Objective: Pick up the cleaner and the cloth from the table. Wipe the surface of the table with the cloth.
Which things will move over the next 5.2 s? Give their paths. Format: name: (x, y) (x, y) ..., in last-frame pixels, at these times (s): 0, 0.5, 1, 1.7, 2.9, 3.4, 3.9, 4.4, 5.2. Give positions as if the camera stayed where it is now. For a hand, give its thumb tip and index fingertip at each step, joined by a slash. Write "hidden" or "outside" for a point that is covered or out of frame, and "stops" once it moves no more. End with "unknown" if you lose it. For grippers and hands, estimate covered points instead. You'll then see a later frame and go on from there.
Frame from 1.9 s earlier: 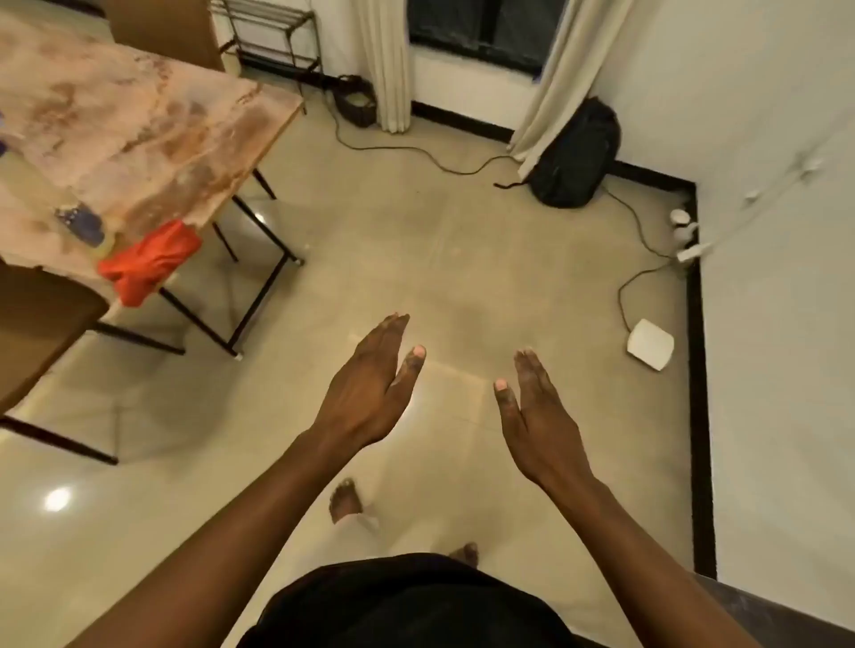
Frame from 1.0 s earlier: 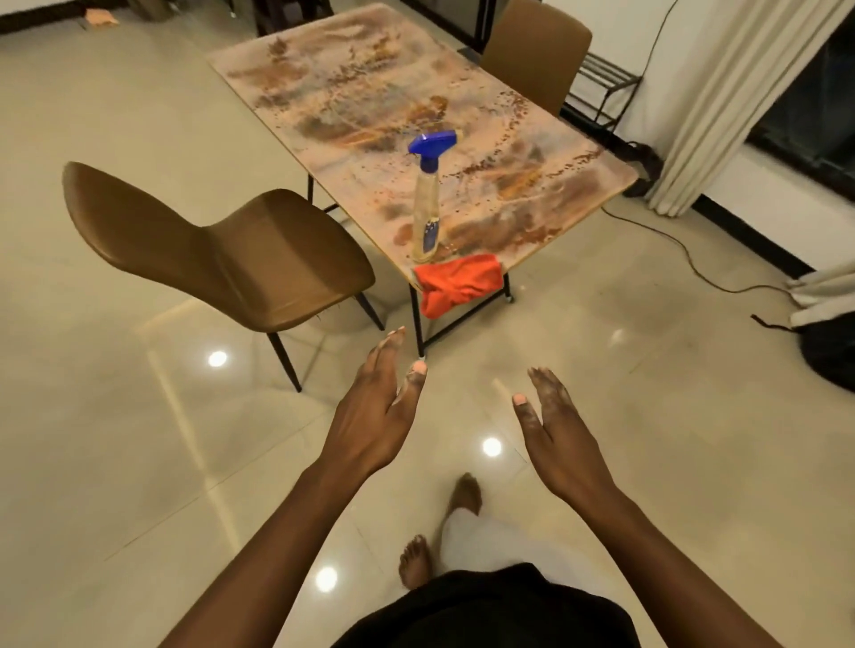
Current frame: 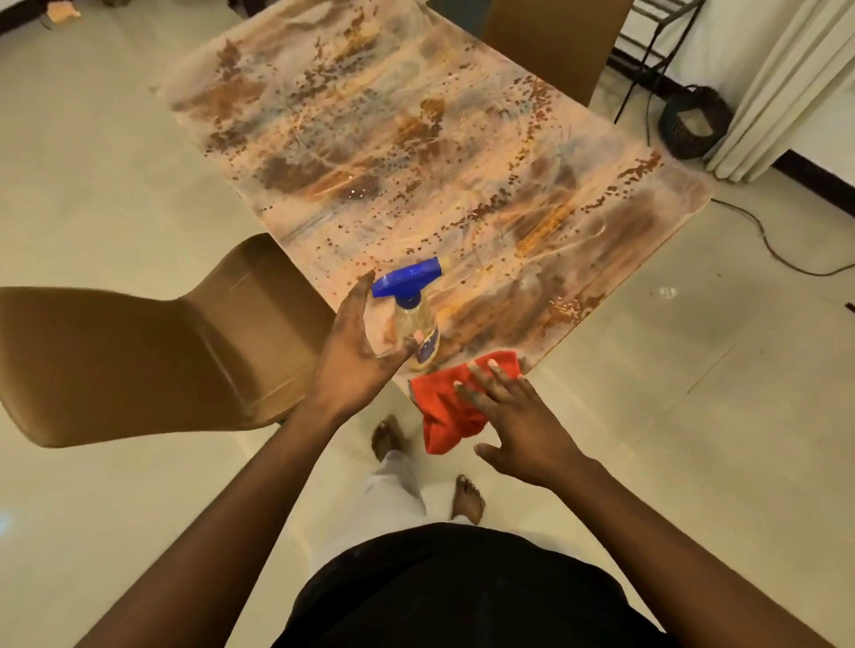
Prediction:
spray bottle with blue nozzle: (415, 318) (413, 316) (331, 289) (311, 324) (316, 299) (298, 280) (310, 281) (327, 251) (390, 217)
red cloth: (458, 397) (461, 396) (477, 358) (413, 327) (478, 368) (449, 237) (461, 346) (529, 234) (589, 271)
left hand: (422, 337)/(372, 275) (434, 294)/(452, 263) (380, 256)/(370, 269) (363, 286)/(351, 293) (366, 251)/(364, 265) (346, 223)/(345, 243) (357, 225)/(343, 259) (372, 193)/(369, 218) (450, 159)/(442, 185)
right hand: (471, 445)/(458, 377) (461, 430)/(434, 381) (477, 376)/(473, 333) (392, 351)/(396, 314) (459, 392)/(459, 358) (417, 237)/(441, 216) (436, 364)/(443, 329) (496, 227)/(520, 204) (563, 276)/(578, 252)

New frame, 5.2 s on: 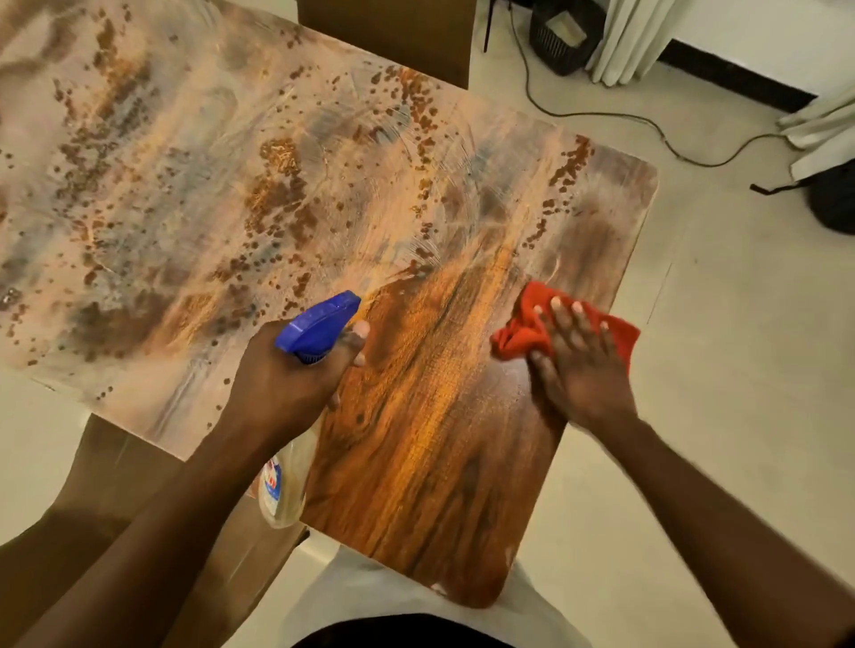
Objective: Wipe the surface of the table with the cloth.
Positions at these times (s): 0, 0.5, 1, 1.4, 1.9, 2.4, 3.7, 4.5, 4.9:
spray bottle with blue nozzle: (299, 412) (268, 344) (310, 307) (305, 306) (332, 293) (332, 291) (298, 314) (310, 343) (301, 383)
red cloth: (564, 329) (387, 267) (527, 301) (459, 205) (451, 365) (617, 160) (607, 167) (527, 369) (613, 169)
left hand: (356, 322)/(358, 350) (316, 256)/(326, 250) (363, 231)/(378, 225) (349, 232)/(366, 219) (384, 215)/(390, 210) (383, 217)/(391, 224) (348, 234)/(355, 265) (361, 260)/(370, 268) (342, 290)/(351, 303)
right hand: (538, 350)/(543, 308) (352, 288)/(362, 248) (497, 322)/(506, 280) (424, 209)/(446, 174) (428, 396)/(422, 350) (584, 155)/(612, 130) (573, 162)/(602, 142) (503, 399)/(504, 352) (577, 167)/(600, 144)

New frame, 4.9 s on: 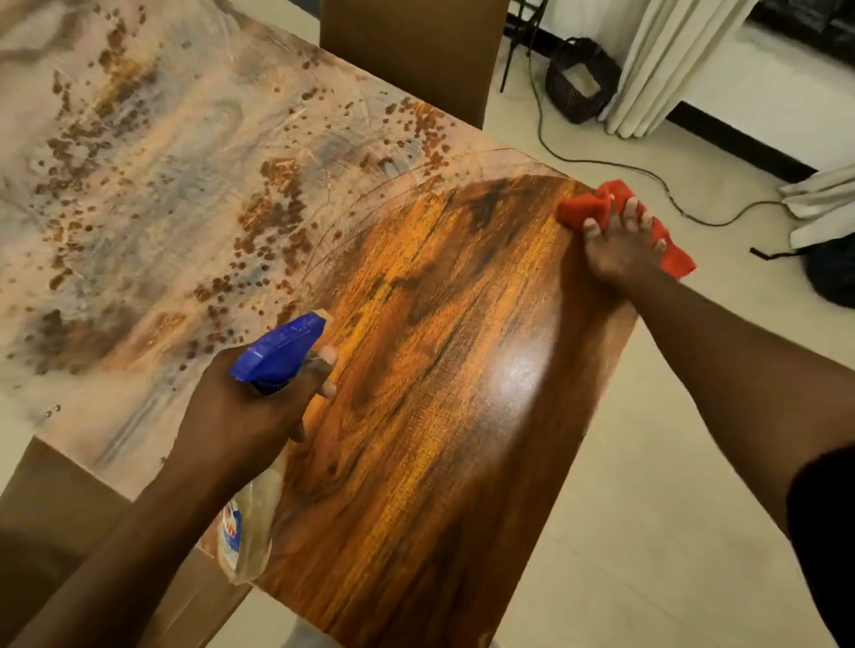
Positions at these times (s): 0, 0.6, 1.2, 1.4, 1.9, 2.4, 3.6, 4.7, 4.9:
spray bottle with blue nozzle: (261, 450) (224, 488) (192, 326) (148, 328) (94, 333) (84, 296) (27, 293) (19, 320) (28, 347)
red cloth: (625, 227) (393, 396) (591, 247) (526, 172) (251, 323) (462, 282) (244, 327) (268, 160) (240, 291)
left hand: (323, 342)/(332, 357) (258, 353)/(278, 368) (236, 226)/(236, 232) (191, 236)/(196, 256) (134, 230)/(151, 268) (130, 193)/(152, 208) (79, 195)/(82, 195) (58, 218)/(105, 251) (64, 237)/(101, 282)
right hand: (589, 222)/(613, 200) (364, 436)/(353, 385) (556, 239)/(588, 220) (494, 163)/(526, 146) (207, 356)/(204, 311) (442, 299)/(459, 257) (225, 362)/(211, 322) (243, 176)/(250, 138) (212, 323)/(204, 281)

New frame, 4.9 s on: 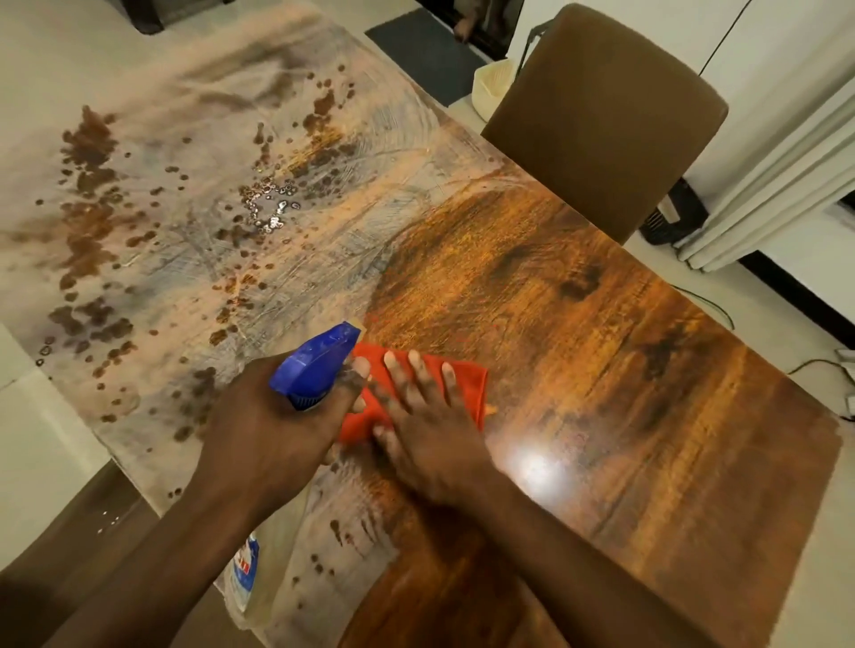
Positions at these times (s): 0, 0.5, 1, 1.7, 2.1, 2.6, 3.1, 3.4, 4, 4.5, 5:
spray bottle with blue nozzle: (283, 478) (244, 570) outside outside outside outside outside outside outside outside outside
red cloth: (412, 394) (547, 387) (400, 409) (508, 485) (332, 333) outside (530, 441) (362, 311) (294, 602) (340, 630) (112, 407)
left hand: (355, 360)/(347, 399) (331, 443)/(328, 457) (271, 503)/(281, 525) (108, 588)/(131, 601) (52, 645)/(90, 632) (35, 579)/(73, 583) outside/(38, 612) outside/(28, 619) outside/(15, 604) (15, 597)/(62, 575) outside/(9, 548)
right hand: (378, 426)/(374, 373) (524, 412)/(530, 363) (364, 437)/(374, 380) (484, 527)/(485, 462) (286, 353)/(311, 299) outside (497, 462)/(520, 416) (330, 323)/(349, 283) outside/(242, 608) outside/(291, 626) (75, 448)/(63, 393)

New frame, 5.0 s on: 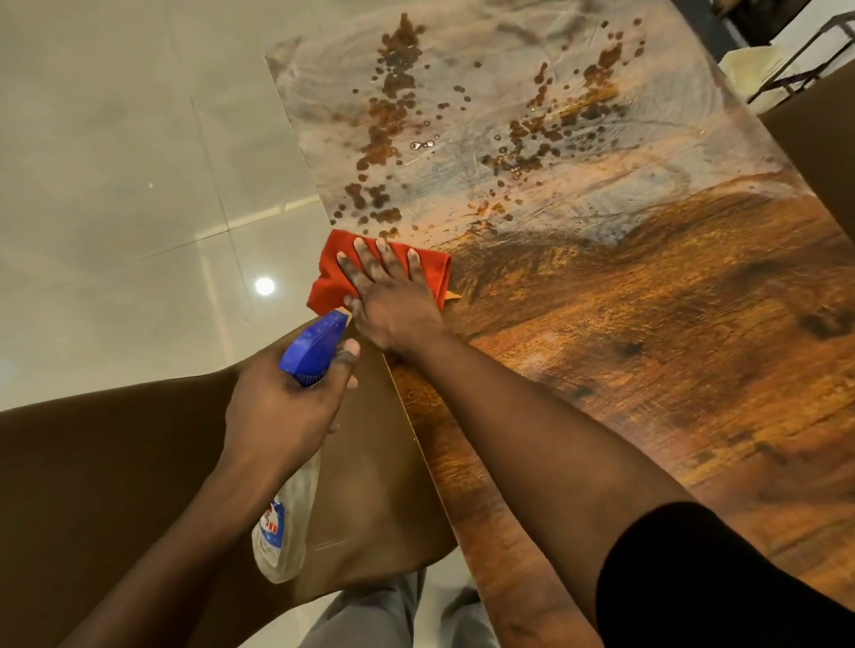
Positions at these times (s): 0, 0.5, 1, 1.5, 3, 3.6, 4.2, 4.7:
spray bottle with blue nozzle: (297, 448) (352, 468) (381, 508) (404, 463) outside outside hidden outside
red cloth: (378, 275) (546, 533) (601, 331) (503, 542) (504, 613) outside outside outside
left hand: (350, 340)/(342, 347) (430, 382)/(405, 402) (480, 432)/(451, 441) (497, 381)/(463, 396) outside outside unknown
right hand: (351, 296)/(349, 251) (530, 583)/(527, 513) (568, 333)/(594, 296) (479, 591)/(482, 514) outside/(461, 585) outside outside outside

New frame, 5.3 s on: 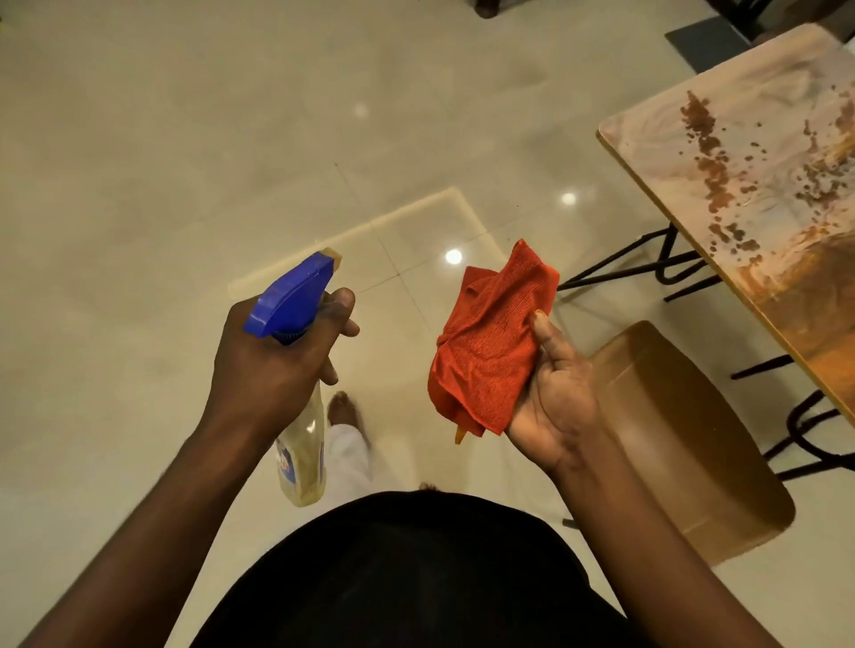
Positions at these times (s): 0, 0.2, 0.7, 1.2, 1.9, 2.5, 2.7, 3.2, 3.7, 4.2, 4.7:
spray bottle with blue nozzle: (298, 382) (269, 226) (441, 87) (653, 58) (736, 60) (744, 66) (744, 69) (758, 62) (781, 63) (779, 63) (807, 52)
red cloth: (492, 341) (481, 272) (598, 234) (769, 221) (807, 286) (752, 261) (847, 333) (724, 180) (850, 319) (732, 194) outside
left hand: (348, 287)/(355, 291) (334, 154)/(340, 165) (520, 53)/(500, 89) (738, 50)/(694, 84) (798, 68)/(767, 86) (797, 81)/(771, 93) (793, 87)/(771, 96) (814, 80)/(781, 89) (852, 88)/(798, 100) (839, 91)/(798, 98) outside/(844, 66)
right hand: (527, 318)/(486, 308) (521, 252)/(489, 246) (641, 230)/(620, 216) (808, 225)/(785, 208) (804, 256)/(828, 284) (718, 254)/(746, 246) (828, 310)/(851, 334) (697, 156)/(712, 155) (827, 297)/(847, 316) (703, 176)/(720, 171) outside

